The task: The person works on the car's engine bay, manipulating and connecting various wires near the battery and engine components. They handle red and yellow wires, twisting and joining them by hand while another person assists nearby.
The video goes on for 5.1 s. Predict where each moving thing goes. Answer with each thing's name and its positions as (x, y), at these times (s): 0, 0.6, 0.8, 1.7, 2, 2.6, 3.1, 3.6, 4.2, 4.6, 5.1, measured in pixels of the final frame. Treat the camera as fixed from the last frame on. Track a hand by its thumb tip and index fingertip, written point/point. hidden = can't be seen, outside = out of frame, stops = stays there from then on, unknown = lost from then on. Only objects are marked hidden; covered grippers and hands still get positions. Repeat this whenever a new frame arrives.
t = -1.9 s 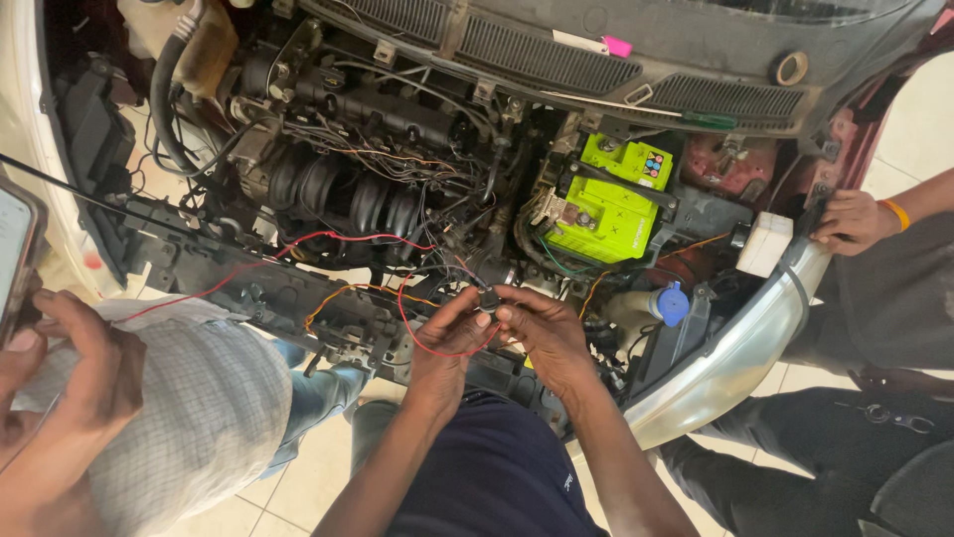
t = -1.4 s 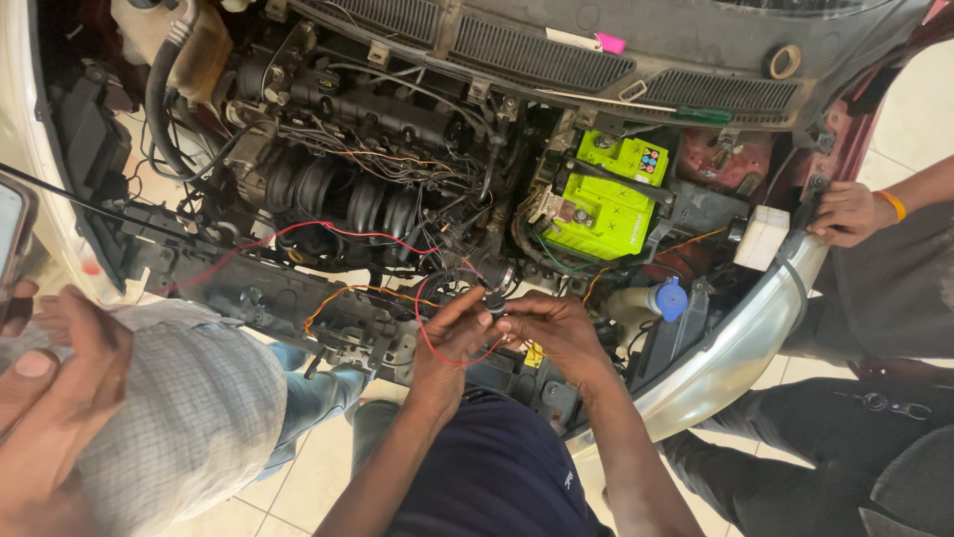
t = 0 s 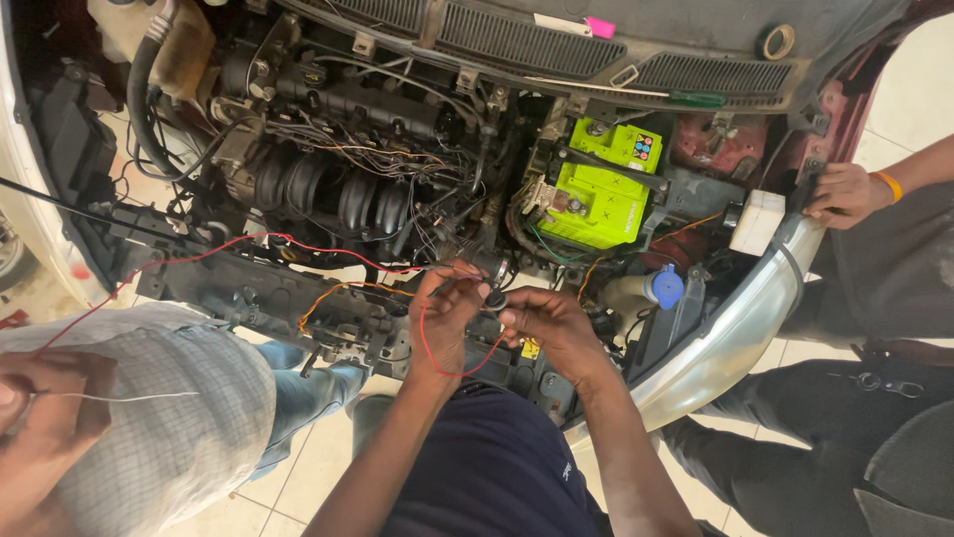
test bulb in black socket with red wires: (495, 300) (506, 293) (510, 296) (484, 321) (482, 326) (491, 316) stops
left hand: (484, 292)/(470, 274) (487, 288)/(477, 275) (495, 289)/(482, 274) (517, 314)/(502, 294) (508, 320)/(502, 295) (505, 318)/(507, 298) (485, 312)/(500, 299) (478, 309)/(490, 283) (473, 289)/(486, 283) (482, 289)/(498, 273) (484, 295)/(493, 271)
right hand: (507, 316)/(500, 308) (506, 312)/(510, 283) (502, 314)/(514, 287) (519, 310)/(526, 292) (515, 319)/(517, 301) (535, 305)/(538, 292) (526, 311)/(527, 298) (493, 315)/(501, 300) (499, 294)/(505, 287) (502, 293)/(505, 281) (498, 309)/(495, 296)

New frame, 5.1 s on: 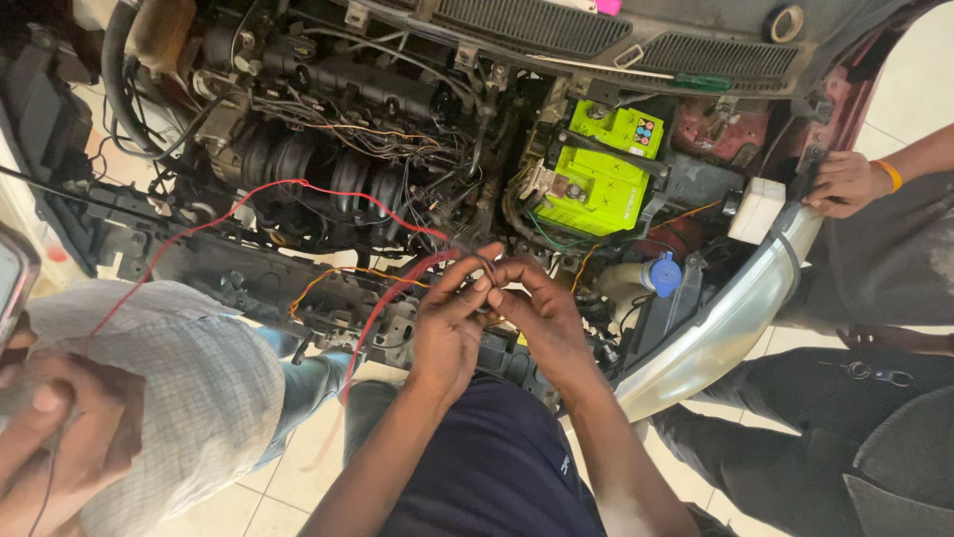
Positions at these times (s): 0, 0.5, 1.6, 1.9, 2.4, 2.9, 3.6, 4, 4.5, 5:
test bulb in black socket with red wires: (486, 301) (480, 301) (475, 309) (468, 304) (464, 301) (461, 301) (465, 304) (472, 313) (473, 303) (472, 304)
left hand: (479, 283)/(488, 259) (477, 287)/(477, 254) (472, 285)/(473, 270) (464, 281)/(468, 269) (455, 277)/(452, 269) (451, 279)/(451, 268) (453, 281)/(454, 270) (467, 292)/(468, 277) (465, 291)/(482, 293) (458, 286)/(473, 284)
right hand: (493, 297)/(490, 284) (477, 302)/(488, 284) (489, 305)/(485, 298) (480, 315)/(479, 272) (479, 291)/(472, 280) (473, 291)/(474, 275) (483, 291)/(478, 281) (484, 314)/(483, 301) (487, 295)/(482, 285) (481, 297)/(479, 270)

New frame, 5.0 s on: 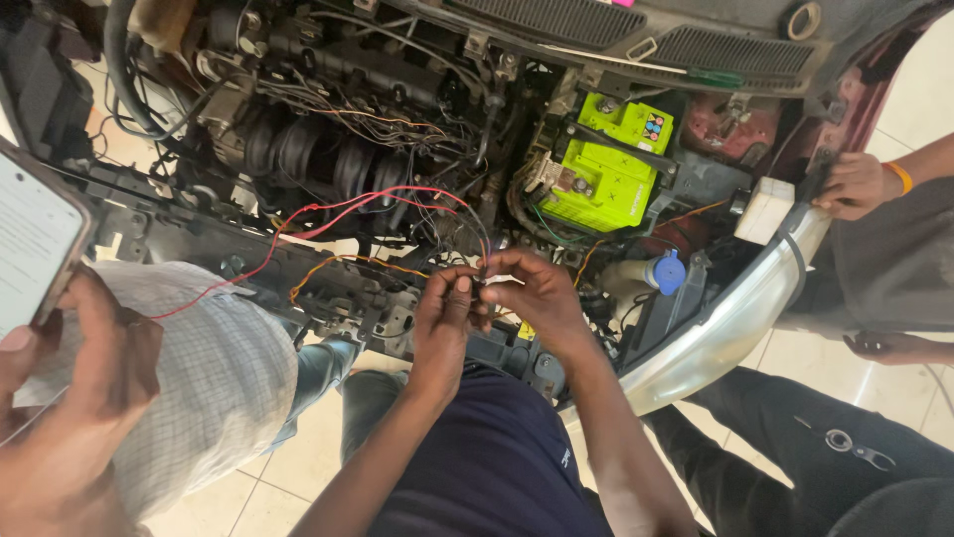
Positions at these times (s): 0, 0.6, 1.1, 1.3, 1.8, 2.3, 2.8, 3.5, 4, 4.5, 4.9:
test bulb in black socket with red wires: (477, 297) (476, 296) (467, 296) (459, 294) (451, 294) (442, 293) (457, 293) (445, 297) (476, 315) stops
left hand: (463, 278)/(479, 277) (468, 283)/(480, 278) (464, 290)/(477, 283) (455, 284)/(471, 278) (447, 282)/(464, 280) (432, 281)/(447, 280) (474, 284)/(480, 273) (472, 296)/(472, 287) (495, 317)/(494, 294) (501, 308)/(504, 322) (491, 312)/(497, 328)
right hand: (486, 290)/(485, 263) (494, 261)/(495, 220) (490, 213)/(495, 183) (538, 189)/(536, 168) (615, 214)/(664, 173) (658, 222)/(645, 201) (603, 227)/(579, 210) (585, 238)/(578, 214) (499, 277)/(473, 263) (545, 245)/(524, 254) (511, 311)/(508, 303)

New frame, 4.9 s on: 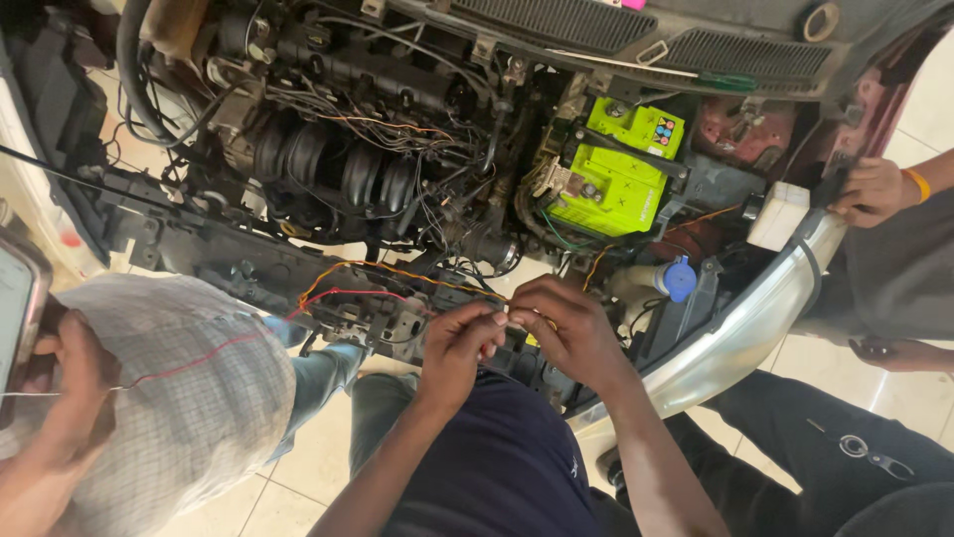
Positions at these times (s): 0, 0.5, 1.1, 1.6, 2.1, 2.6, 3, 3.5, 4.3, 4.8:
test bulb in black socket with red wires: (486, 324) (477, 322) (447, 344) (451, 329) (461, 364) (485, 316) (473, 313) (466, 295) (482, 297) (479, 292)
left hand: (499, 318)/(505, 335) (494, 314)/(494, 334) (470, 337)/(468, 326) (482, 315)/(447, 287) (467, 331)/(475, 321) (485, 281)/(482, 261) (478, 309)/(478, 268) (478, 302)/(462, 267) (480, 302)/(489, 290) (487, 298)/(488, 268)
right hand: (519, 319)/(517, 310) (574, 265)/(539, 274) (520, 299)/(509, 291) (556, 307)/(543, 293) (598, 252)/(596, 231) (594, 243)/(602, 231) (577, 250)/(582, 239) (602, 234)/(610, 221) (619, 183)/(619, 178) (620, 180)/(620, 174)

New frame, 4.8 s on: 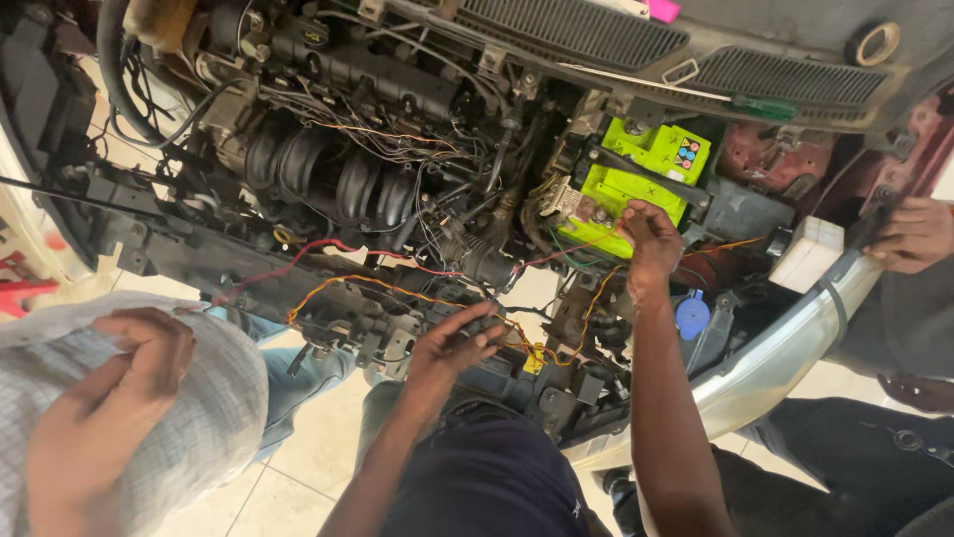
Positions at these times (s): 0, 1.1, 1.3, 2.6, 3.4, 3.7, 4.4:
test bulb in black socket with red wires: (477, 327) (467, 332) (469, 316) (462, 338) (457, 328) (451, 339) (451, 334)
left hand: (485, 340)/(487, 305) (463, 342)/(488, 305) (470, 323)/(483, 292) (482, 345)/(484, 321) (475, 337)/(473, 312) (468, 343)/(471, 318) (474, 347)/(465, 328)
right hand: (632, 211)/(633, 204) (633, 211)/(635, 202) (630, 212)/(631, 204) (628, 214)/(628, 207) (626, 217)/(626, 211) (616, 231)/(616, 225) (477, 324)/(479, 314)

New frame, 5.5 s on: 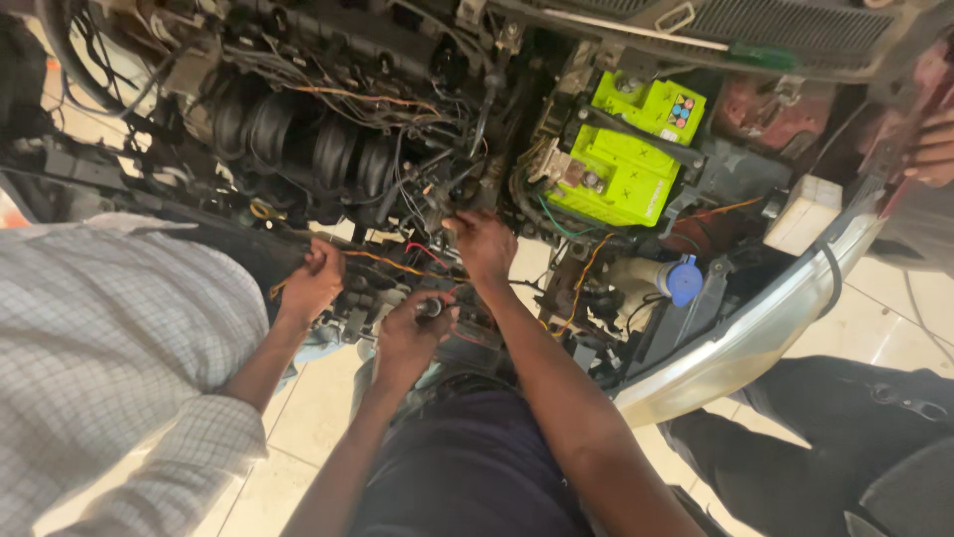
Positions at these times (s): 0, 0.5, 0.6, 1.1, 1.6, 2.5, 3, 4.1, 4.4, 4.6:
test bulb in black socket with red wires: (431, 309) (429, 305) (427, 304) (432, 286) (457, 266) (471, 339) (520, 341) (537, 330) (546, 304) (574, 272)
left hand: (455, 309)/(451, 298) (452, 308)/(448, 297) (450, 308)/(447, 298) (450, 289)/(449, 274) (482, 267)/(479, 256) (493, 341)/(495, 327) (531, 348)/(531, 327) (516, 332)/(524, 309) (507, 311)/(516, 300) (494, 290)/(504, 280)
right hand: (444, 217)/(457, 209) (496, 216)/(500, 202) (496, 223)/(514, 211) (483, 230)/(500, 221) (505, 260)/(508, 246) (498, 356)/(489, 328) (507, 365)/(524, 317) (570, 318)/(557, 304) (558, 297)/(543, 284) (565, 295)/(552, 279)

